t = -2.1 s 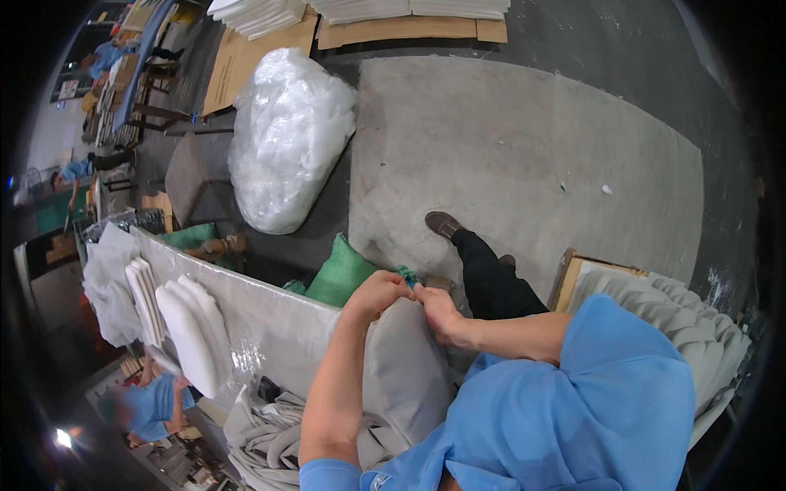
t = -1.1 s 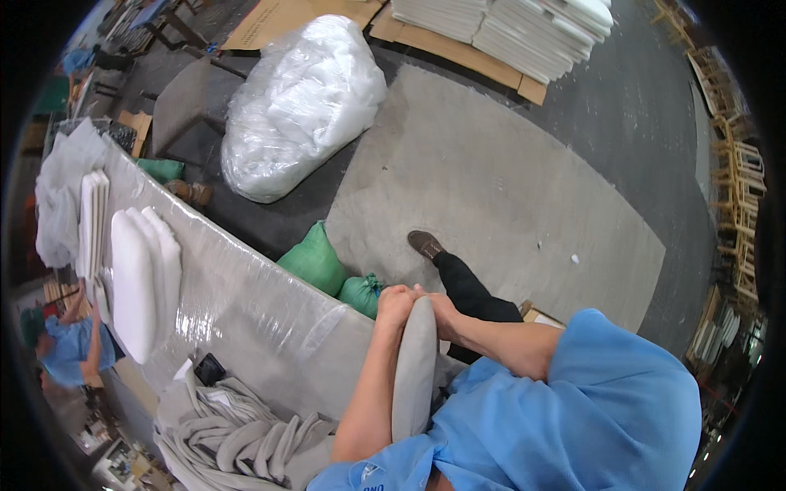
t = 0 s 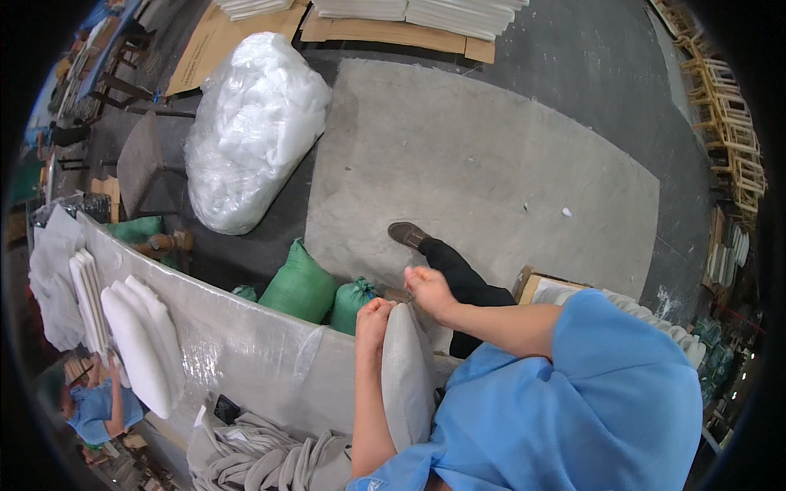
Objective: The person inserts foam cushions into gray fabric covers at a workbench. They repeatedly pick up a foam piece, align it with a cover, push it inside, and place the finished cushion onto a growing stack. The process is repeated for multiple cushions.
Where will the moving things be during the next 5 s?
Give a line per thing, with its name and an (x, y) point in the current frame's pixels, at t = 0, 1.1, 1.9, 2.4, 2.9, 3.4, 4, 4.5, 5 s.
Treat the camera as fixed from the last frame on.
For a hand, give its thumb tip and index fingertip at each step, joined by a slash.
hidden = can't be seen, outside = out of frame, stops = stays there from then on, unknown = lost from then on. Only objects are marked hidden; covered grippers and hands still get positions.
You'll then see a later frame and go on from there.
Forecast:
gray fabric-covered cushion: (408, 378) (408, 378) (425, 401) (428, 391) (432, 402) (429, 403) (427, 407) (421, 409) (415, 414)
left hand: (393, 300)/(394, 309) (360, 313)/(380, 295) (392, 383)/(390, 379) (389, 373)/(377, 371) (391, 399)/(389, 396) (386, 410)/(397, 408) (415, 421)/(424, 423) (422, 442)/(414, 448) (433, 455)/(426, 434)
right hand: (405, 268)/(405, 284) (387, 270)/(384, 305) (387, 338)/(374, 328) (385, 366)/(373, 349) (367, 370)/(368, 344) (354, 364)/(366, 349) (355, 370)/(365, 358) (338, 380)/(332, 364) (366, 335)/(381, 355)

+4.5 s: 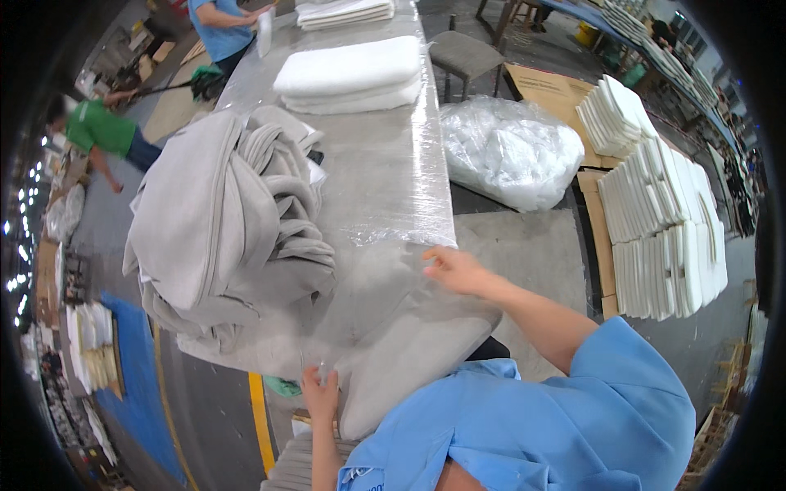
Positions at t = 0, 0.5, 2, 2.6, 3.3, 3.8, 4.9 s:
gray fabric-covered cushion: (405, 354) (428, 345) (421, 322) (355, 322) (421, 355) (430, 358) (431, 356)
left hand: (333, 371)/(316, 367) (375, 383)/(381, 368) (382, 286)/(378, 289) (250, 344)/(287, 309) (369, 366)/(362, 366) (382, 347)/(375, 346) (340, 381)/(326, 375)
right hand: (425, 270)/(427, 261) (502, 280)/(473, 298) (464, 288)/(472, 253) (447, 355)/(438, 315) (484, 344)/(447, 344) (413, 310)/(397, 292) (432, 262)/(432, 251)

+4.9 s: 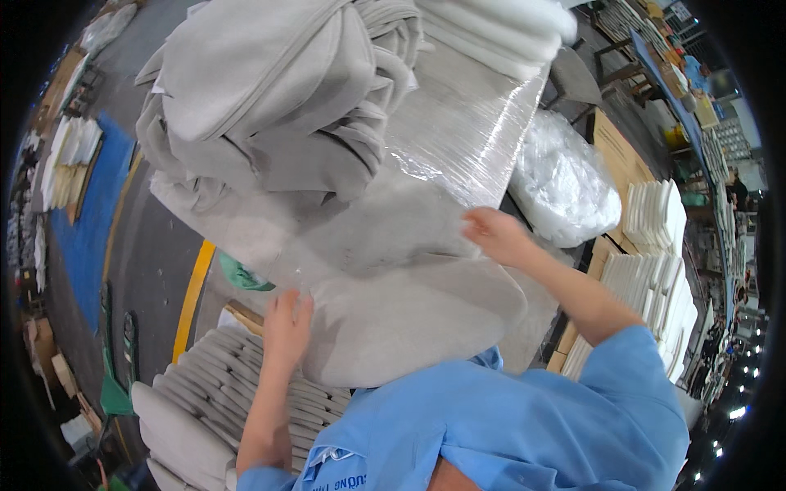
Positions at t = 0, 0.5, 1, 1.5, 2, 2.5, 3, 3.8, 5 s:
gray fabric-covered cushion: (411, 319) (408, 324) (409, 328) (410, 329) (411, 329) (391, 262) (419, 252) (327, 276) (331, 289)
left hand: (308, 303)/(293, 289) (334, 344)/(306, 340) (321, 325)/(310, 341) (320, 309)/(321, 328) (286, 306)/(299, 316) (280, 285)/(284, 263) (296, 276)/(313, 244) (219, 192)/(252, 185) (246, 220)/(249, 215)
right hand: (464, 230)/(466, 219) (481, 288)/(502, 283) (478, 270)/(500, 286) (473, 261)/(491, 277) (467, 258)/(474, 273) (515, 214)/(492, 228) (531, 238)/(509, 240) (390, 293)/(379, 304) (248, 201)/(252, 205)

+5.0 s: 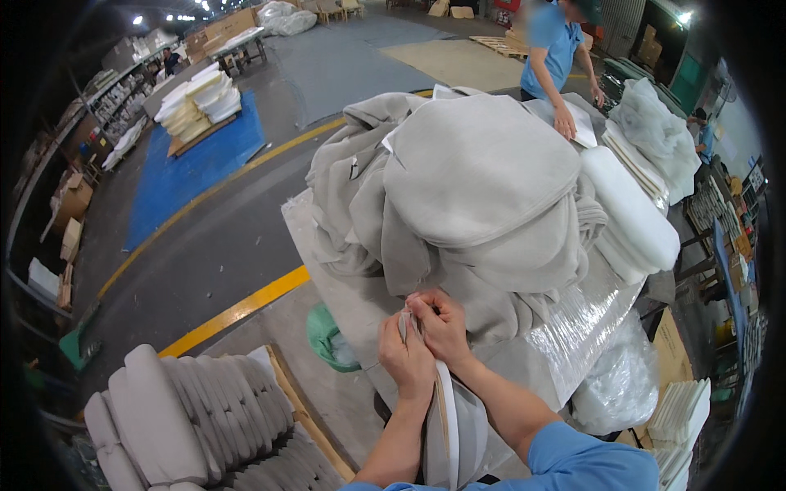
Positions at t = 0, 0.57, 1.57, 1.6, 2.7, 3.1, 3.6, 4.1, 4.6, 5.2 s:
gray fabric-covered cushion: (448, 411) (430, 390) (502, 436) (505, 437) (456, 429) (470, 443) (578, 414) (513, 427) (521, 426) (524, 421)
left hand: (408, 318)/(409, 313) (407, 335)/(410, 331) (391, 428)/(401, 432) (390, 423)/(402, 429) (364, 429)/(383, 413) (451, 422)/(433, 393) (610, 376)/(623, 306) (558, 382)/(566, 341) (578, 361)/(590, 349) (584, 344)/(583, 346)
right hand: (413, 300)/(412, 304) (416, 324)/(416, 326) (618, 357)/(611, 358) (622, 362)/(615, 363) outside (474, 450)/(466, 437) (569, 422)/(572, 413) (551, 400)/(558, 391) (588, 365)/(576, 370) (611, 342)/(589, 338)

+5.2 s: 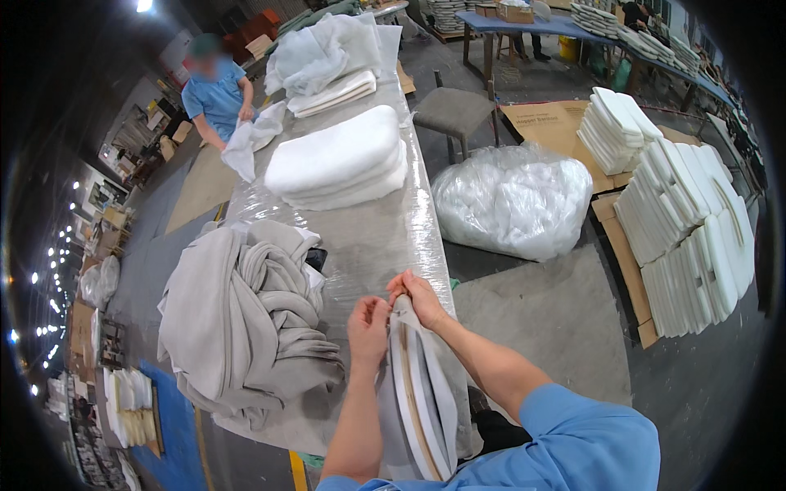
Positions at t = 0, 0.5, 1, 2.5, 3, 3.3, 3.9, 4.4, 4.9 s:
gray fabric-covered cushion: (415, 393) (408, 386) (413, 390) (403, 391) (407, 391) (410, 389) (404, 378) (406, 380) (397, 381)
left hand: (382, 303)/(386, 303) (363, 266)/(387, 267) (380, 278)/(407, 285) (389, 326)/(390, 308) (394, 309)/(393, 304) (390, 309)/(390, 307) (361, 280)/(372, 277) (397, 285)/(412, 285) (382, 365)/(385, 357)
right hand: (407, 266)/(388, 288) (395, 276)/(384, 298) (394, 301)/(391, 299) (409, 316)/(408, 307) (403, 310)/(414, 321) (393, 306)/(400, 317) (398, 262)/(384, 284) (395, 267)/(384, 293) (399, 277)/(393, 298)

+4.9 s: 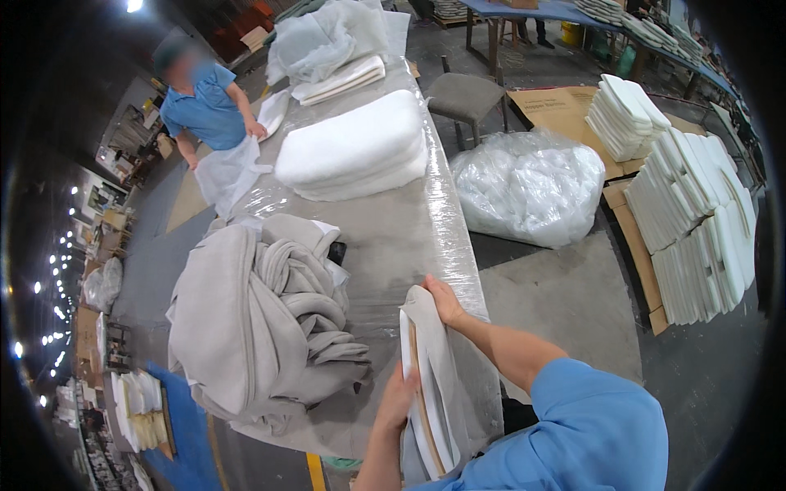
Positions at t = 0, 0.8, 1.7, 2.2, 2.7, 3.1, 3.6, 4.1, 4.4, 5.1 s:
gray fabric-covered cushion: (429, 381) (432, 401) (426, 451) (400, 395) (416, 387) (415, 397) (458, 363) (448, 366) (442, 370) (438, 363)
left hand: (416, 366)/(416, 356) (470, 437)/(402, 403) outside/(353, 445) (409, 399)/(383, 308) (384, 332)/(404, 302) (416, 404)/(377, 368) (442, 340)/(420, 323) (405, 306)/(397, 296) (398, 289)/(394, 280) (397, 283)/(402, 273)
right hand: (426, 272)/(419, 293) (380, 313)/(380, 330) (396, 433)/(385, 422) (409, 292)/(389, 310) (425, 314)/(410, 321) (407, 313)/(386, 285) (427, 258)/(410, 268) (420, 295)/(423, 277) (406, 278)/(411, 290) (412, 274)/(408, 284)

